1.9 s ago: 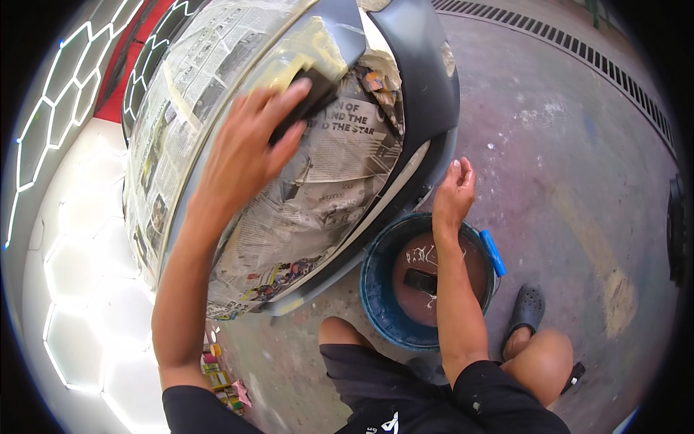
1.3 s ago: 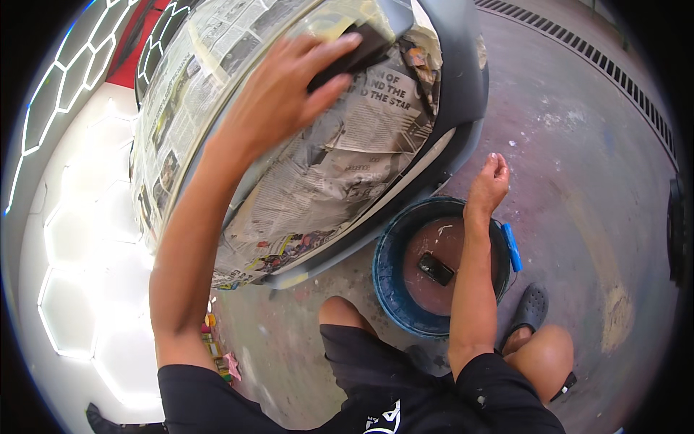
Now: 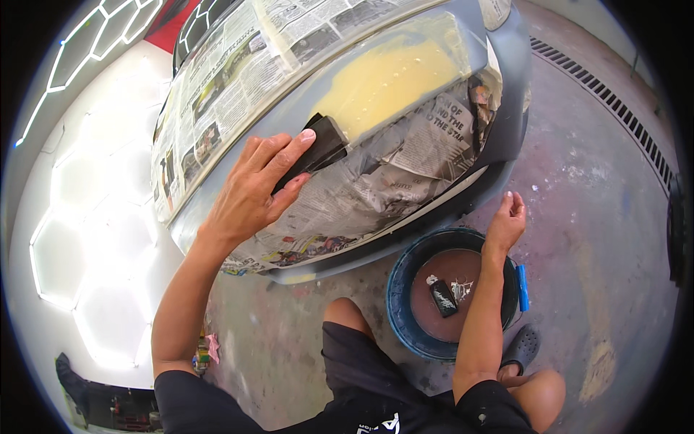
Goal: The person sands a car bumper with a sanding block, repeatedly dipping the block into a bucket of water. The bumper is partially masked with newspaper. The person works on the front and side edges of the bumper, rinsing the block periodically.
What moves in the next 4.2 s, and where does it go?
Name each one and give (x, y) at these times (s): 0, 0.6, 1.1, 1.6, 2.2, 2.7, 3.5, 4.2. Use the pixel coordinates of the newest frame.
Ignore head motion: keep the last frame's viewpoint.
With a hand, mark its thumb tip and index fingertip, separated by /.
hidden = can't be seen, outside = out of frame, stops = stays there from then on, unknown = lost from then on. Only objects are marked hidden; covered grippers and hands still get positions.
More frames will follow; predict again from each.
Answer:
long black sanding block wrapped in sandpaper: (284, 170) (301, 99) (282, 150) (318, 115) (355, 62) (377, 77) (412, 68) (372, 111)
left hand: (314, 156)/(326, 112) (321, 107)/(333, 64) (311, 142)/(318, 99) (352, 102)/(362, 61) (381, 61)/(390, 27) (409, 75)/(418, 39) (439, 78)/(453, 43) (402, 105)/(416, 65)

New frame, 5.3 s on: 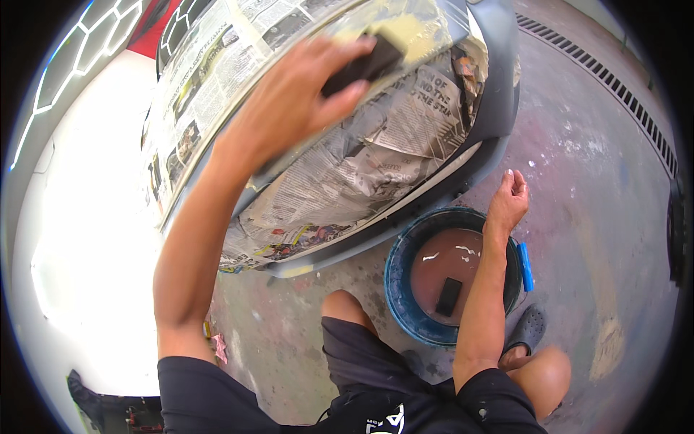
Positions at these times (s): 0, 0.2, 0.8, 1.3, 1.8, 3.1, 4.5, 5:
long black sanding block wrapped in sandpaper: (325, 89) (308, 92) (302, 80) (285, 120) (333, 55) (379, 56) (338, 47) (336, 64)
left hand: (360, 91)/(369, 43) (345, 91)/(348, 45) (337, 77)/(346, 32) (328, 99)/(337, 51) (368, 51)/(376, 12) (409, 52)/(420, 12) (384, 34)/(379, 4) (375, 56)/(379, 17)
right hand: (507, 171)/(511, 171) (495, 167)/(500, 167) (506, 171)/(510, 171) (501, 172)/(506, 171) (495, 169)/(500, 168) (500, 171)/(503, 172) (494, 171)/(497, 171) (503, 171)/(505, 172)

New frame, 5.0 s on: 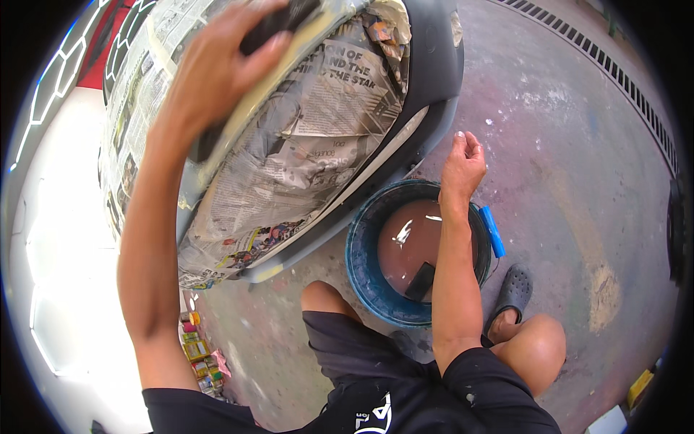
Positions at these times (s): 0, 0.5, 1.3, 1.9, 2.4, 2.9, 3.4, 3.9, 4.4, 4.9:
long black sanding block wrapped in sandpaper: (244, 60) (237, 114) (227, 111) (342, 236) (395, 274) (375, 294) (387, 312) (410, 267) (426, 272) (404, 296)
left hand: (282, 41)/(282, 1) (275, 85)/(275, 35) (265, 84)/(266, 34) (356, 244)/(350, 200) (386, 243)/(397, 231) (370, 266)/(382, 259) (381, 268)/(394, 257) (400, 235)/(418, 235) (418, 226)/(423, 231) (399, 270)/(389, 271)

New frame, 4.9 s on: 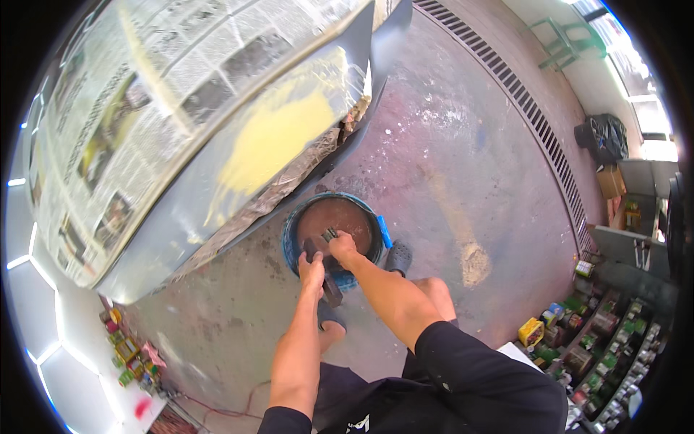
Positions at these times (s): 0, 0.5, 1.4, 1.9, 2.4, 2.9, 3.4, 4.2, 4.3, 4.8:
long black sanding block wrapped in sandpaper: (322, 269) (439, 239) (474, 158) (483, 249) (326, 106) (257, 169) (261, 155) (249, 157) (294, 104) (272, 151)
left hand: (319, 253)/(309, 252) (449, 229)/(433, 206) (488, 148)/(462, 147) (464, 257)/(459, 269) (309, 101)/(291, 135) (242, 160)/(229, 192) (244, 154)/(230, 188) (230, 162)/(220, 196) (267, 112)/(250, 145) (253, 149)/(237, 181)
right hand: (333, 241)/(333, 234) (441, 202)/(429, 205) (459, 137)/(460, 155) (489, 52)/(491, 53) outside outside outside outside stops

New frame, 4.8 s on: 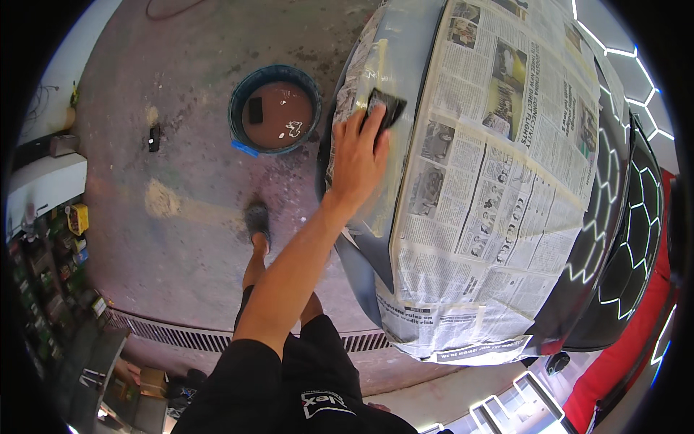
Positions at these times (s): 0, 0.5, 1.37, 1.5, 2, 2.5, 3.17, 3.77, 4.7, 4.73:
long black sanding block wrapped in sandpaper: (371, 139) (363, 106) (355, 135) (353, 132) (353, 100) (343, 144) (347, 168) (360, 196) (344, 149) (342, 147)
left hand: (386, 132)/(382, 104) (380, 107)/(369, 76) (367, 134)/(361, 103) (364, 123)/(356, 93) (371, 104)/(362, 75) (357, 149)/(348, 117) (359, 163)/(351, 131) (375, 194)/(362, 165) (363, 152)/(348, 123) (363, 152)/(348, 123)
right hand: (364, 402)/(365, 406) (369, 399)/(370, 405) (354, 403)/(359, 407) (364, 403)/(365, 409) (367, 396)/(368, 403) (377, 393)/(378, 399) (372, 395)/(375, 399) stops

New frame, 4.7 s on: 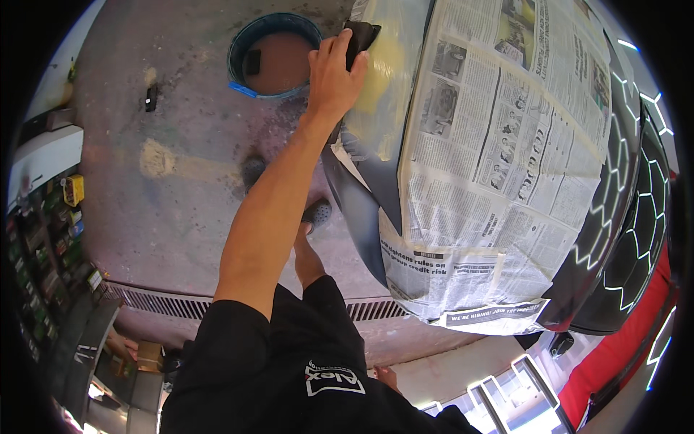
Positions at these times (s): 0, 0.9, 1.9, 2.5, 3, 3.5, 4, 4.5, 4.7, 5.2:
long black sanding block wrapped in sandpaper: (347, 67) (380, 59) (389, 108) (388, 46) (385, 34) (376, 68) (371, 115) (361, 124) (362, 55) (358, 25)
left hand: (369, 73)/(354, 45) (398, 61)/(387, 30) (408, 84)/(400, 54) (407, 36)/(397, 9) (405, 26)/(400, 1) (396, 67)/(394, 36) (389, 103)/(372, 68) (381, 110)/(370, 77) (378, 57)/(364, 26) (384, 30)/(373, 3)

